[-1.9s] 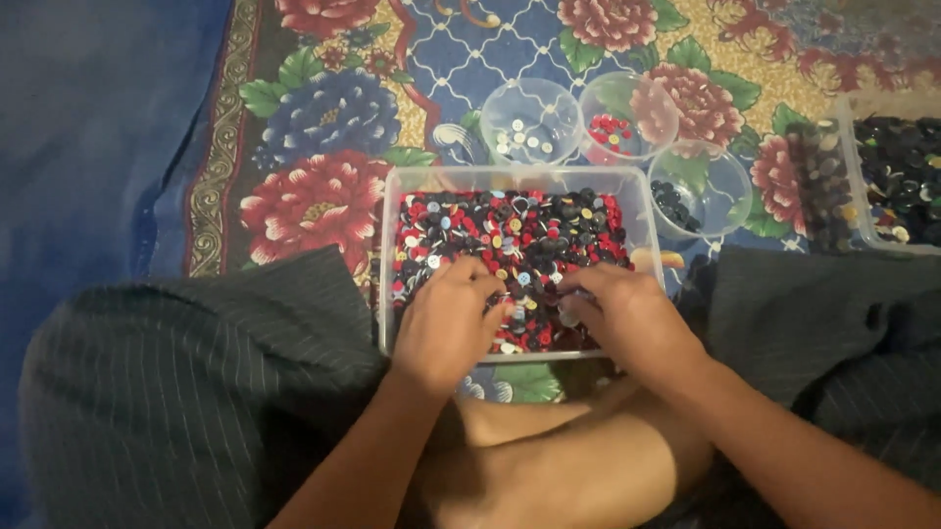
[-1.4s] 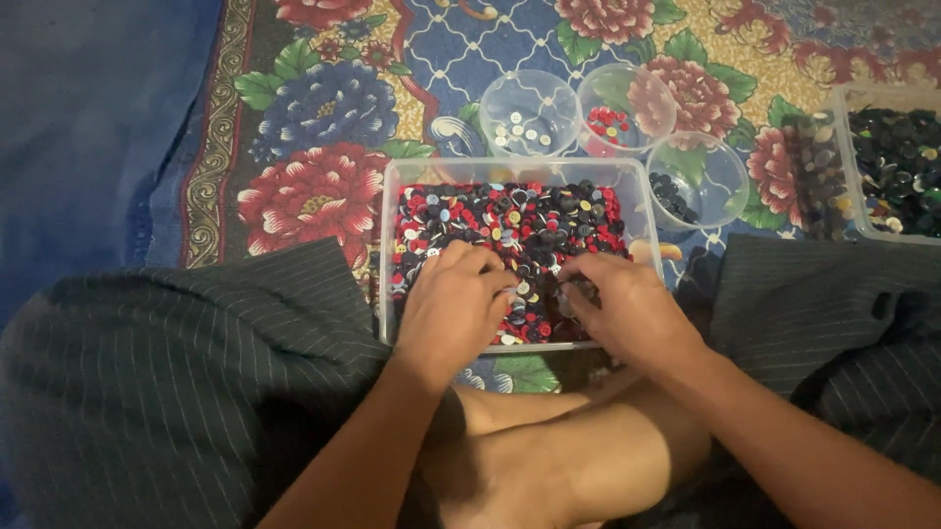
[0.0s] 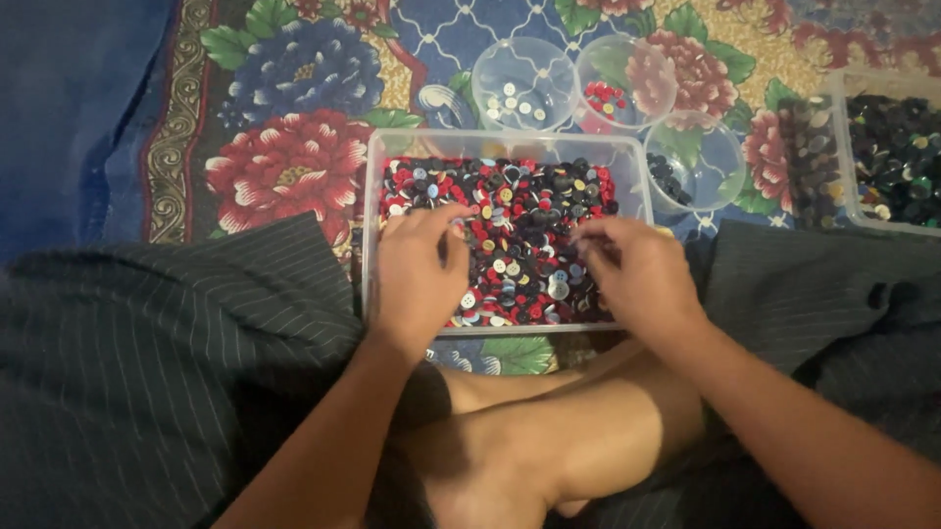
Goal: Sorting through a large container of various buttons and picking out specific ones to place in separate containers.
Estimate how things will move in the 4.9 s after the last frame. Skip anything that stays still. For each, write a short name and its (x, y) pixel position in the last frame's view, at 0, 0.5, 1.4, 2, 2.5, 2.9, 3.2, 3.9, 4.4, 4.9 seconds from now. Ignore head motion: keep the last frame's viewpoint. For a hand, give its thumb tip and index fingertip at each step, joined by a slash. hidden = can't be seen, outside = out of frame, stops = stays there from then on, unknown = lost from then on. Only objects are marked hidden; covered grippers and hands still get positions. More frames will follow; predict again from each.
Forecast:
left hand: (453, 233)/(474, 219) (461, 245)/(477, 237) (474, 260)/(480, 254) (485, 268)/(486, 255) (484, 267)/(478, 260) (465, 234)/(466, 237) (461, 241)/(464, 248) (473, 246)/(470, 253) (474, 248)/(471, 253) (490, 268)/(470, 275)
right hand: (582, 255)/(572, 239) (600, 249)/(580, 230) (553, 269)/(549, 254) (573, 239)/(582, 236) (545, 265)/(535, 253) (568, 239)/(568, 235) (579, 237)/(556, 237) (593, 216)/(614, 213) (569, 253)/(573, 244) (558, 265)/(561, 262)

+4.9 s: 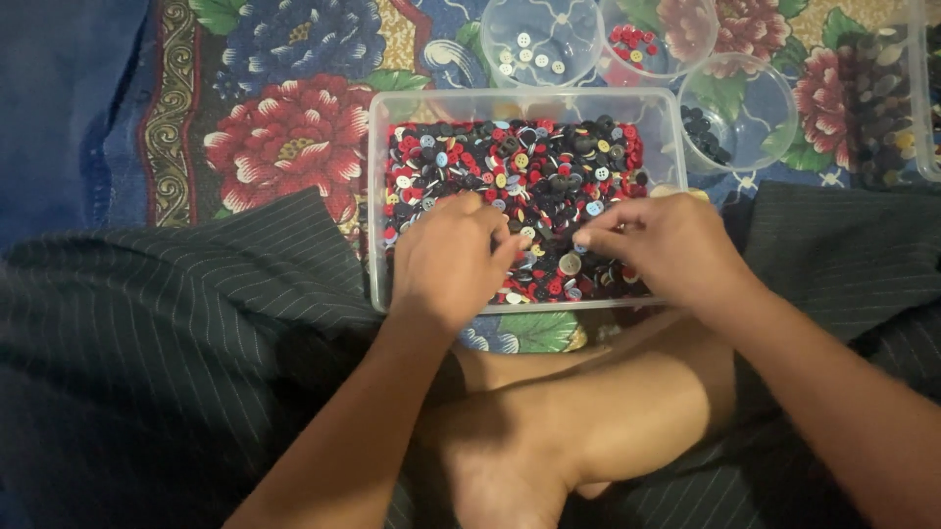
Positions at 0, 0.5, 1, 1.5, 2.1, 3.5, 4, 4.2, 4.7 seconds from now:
bunch of red buttons: hidden hidden (617, 194) (616, 214) (612, 233) hidden (593, 211) (612, 221) hidden
left hand: (518, 243)/(497, 250) (495, 201)/(479, 218) (515, 225)/(513, 214) (521, 225)/(496, 233) (520, 229)/(509, 232) (496, 202)/(502, 212) (502, 201)/(506, 218) (525, 210)/(491, 230) (515, 244)/(503, 231)
right hand: (592, 238)/(595, 235) (643, 172)/(607, 188) (598, 205)/(597, 207) (590, 225)/(588, 225) (594, 203)/(580, 215) (538, 221)/(536, 210) (585, 182)/(580, 187) (598, 194)/(600, 194) (631, 177)/(628, 193)

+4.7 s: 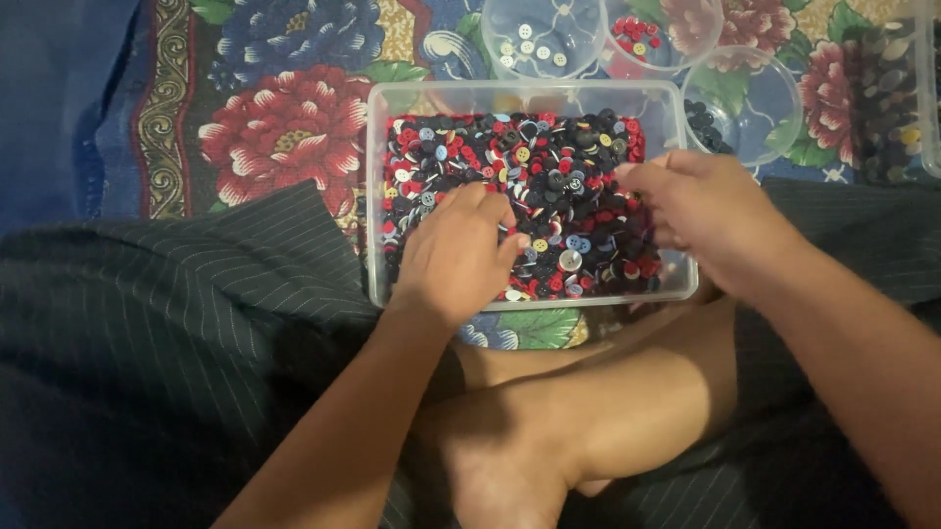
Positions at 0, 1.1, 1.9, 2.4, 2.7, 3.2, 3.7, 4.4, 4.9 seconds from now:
bunch of red buttons: hidden hidden (624, 224) (617, 206) (617, 211) (617, 219) (612, 225) (598, 237) (630, 224)
left hand: (514, 241)/(502, 228) (531, 213)/(496, 238) (520, 235)/(506, 240) (516, 219)/(498, 229) (507, 218)/(500, 225) (506, 213)/(502, 220) (486, 191)/(489, 219) (511, 223)/(489, 229) (521, 240)/(491, 257)
right hand: (631, 174)/(627, 190) (597, 199)/(584, 210) (601, 202)/(614, 228) (591, 213)/(594, 215) (576, 213)/(590, 213) (599, 186)/(584, 191) (604, 198)/(582, 202) (569, 209)/(566, 225) (606, 254)/(602, 244)

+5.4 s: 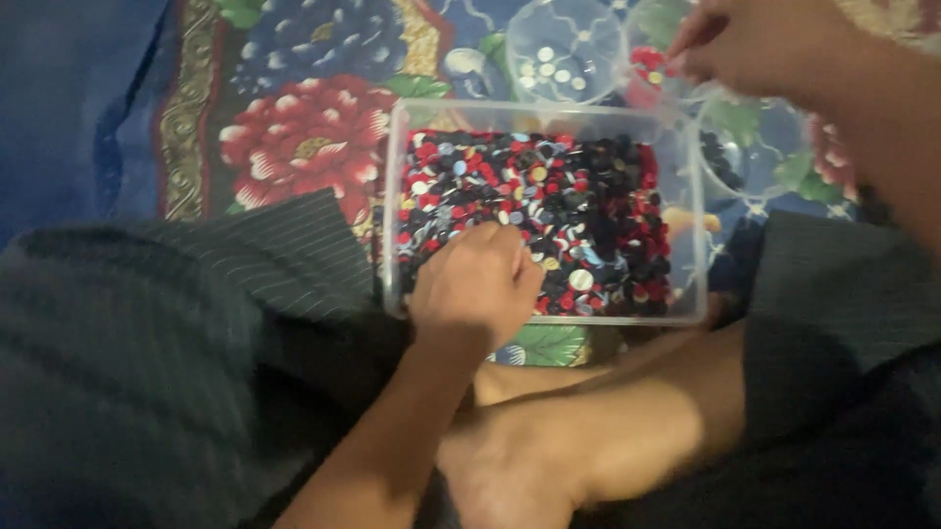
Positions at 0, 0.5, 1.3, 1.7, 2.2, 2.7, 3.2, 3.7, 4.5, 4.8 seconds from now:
left hand: (523, 265)/(509, 270) (527, 258)/(512, 269) (611, 287)/(611, 242) (631, 236)/(615, 189) (685, 60)/(715, 32) (651, 90)/(641, 95) (551, 266)/(547, 250) (525, 228)/(522, 222) (534, 231)/(531, 228) (531, 232)/(528, 230)
right hand: (683, 71)/(679, 60) (701, 72)/(716, 49) (602, 244)/(578, 262) (609, 261)/(612, 267) (623, 256)/(615, 263) (613, 259)/(601, 241) (588, 255)/(583, 243) (606, 229)/(596, 210) (626, 210)/(605, 201) (587, 238)/(590, 229)

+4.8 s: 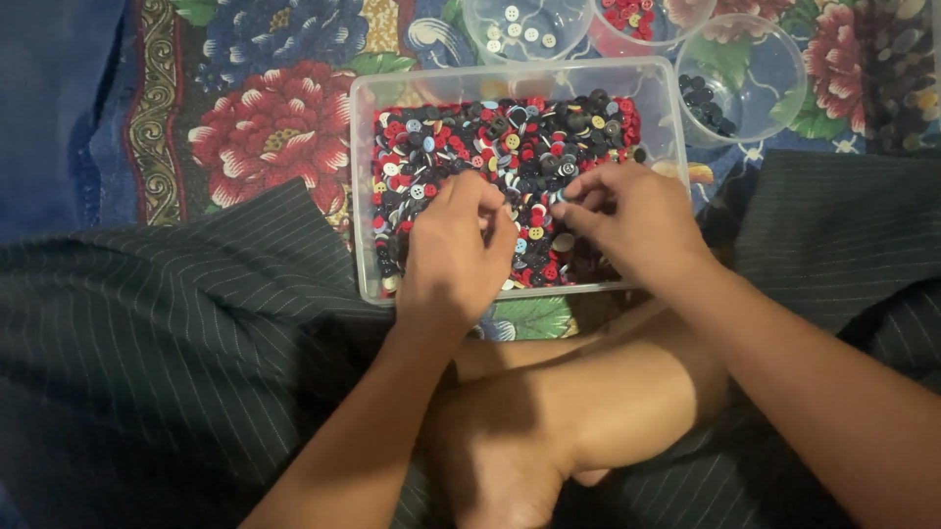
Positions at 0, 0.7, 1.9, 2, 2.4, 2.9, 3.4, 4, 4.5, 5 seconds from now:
bunch of black buttons: hidden (596, 205) hidden hidden hidden (607, 207) (630, 179) (620, 199) (612, 217) hidden
left hand: (502, 214)/(498, 212) (490, 215)/(499, 198) (493, 201)/(482, 182) (489, 204)/(480, 185) (501, 218)/(495, 203) (500, 203)/(495, 206) (495, 211)/(490, 207) (509, 201)/(492, 209) (497, 194)/(489, 209) (492, 200)/(484, 200)
right hand: (569, 214)/(573, 205) (588, 183)/(571, 180) (589, 181)/(591, 187) (590, 186)/(608, 191) (587, 199)/(593, 199) (595, 183)/(591, 182) (593, 189)/(601, 192) (593, 190)/(594, 192) (586, 196)/(590, 189) (566, 173)/(585, 206)

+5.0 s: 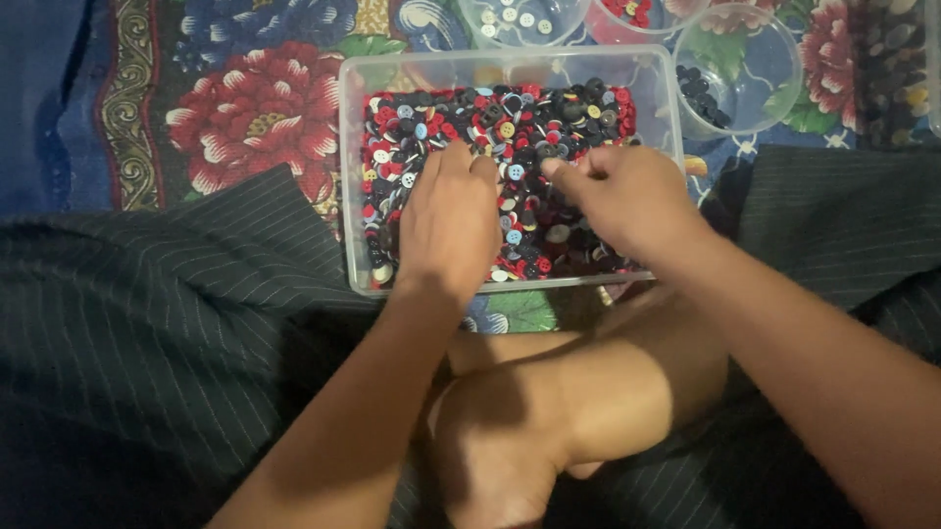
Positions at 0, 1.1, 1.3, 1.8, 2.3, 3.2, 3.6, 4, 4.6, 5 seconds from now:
bunch of black buttons: hidden (573, 199) hidden hidden hidden hidden (614, 183) (618, 181) (603, 191) hidden
left hand: (490, 192)/(482, 191) (490, 191)/(483, 194) (488, 205)/(477, 205) (490, 201)/(476, 202) (491, 201)/(484, 202) (510, 209)/(502, 211) (514, 222)/(504, 201) (486, 176)/(503, 150) (483, 176)/(491, 139) (494, 172)/(512, 173)
right hand: (564, 167)/(582, 201) (551, 162)/(553, 185) (528, 159)/(560, 182) (528, 168)/(536, 168) (553, 165)/(540, 165) (531, 189)/(520, 193) (603, 150)/(586, 160) (610, 127)/(597, 160) (597, 140)/(577, 175) (596, 139)/(593, 174)

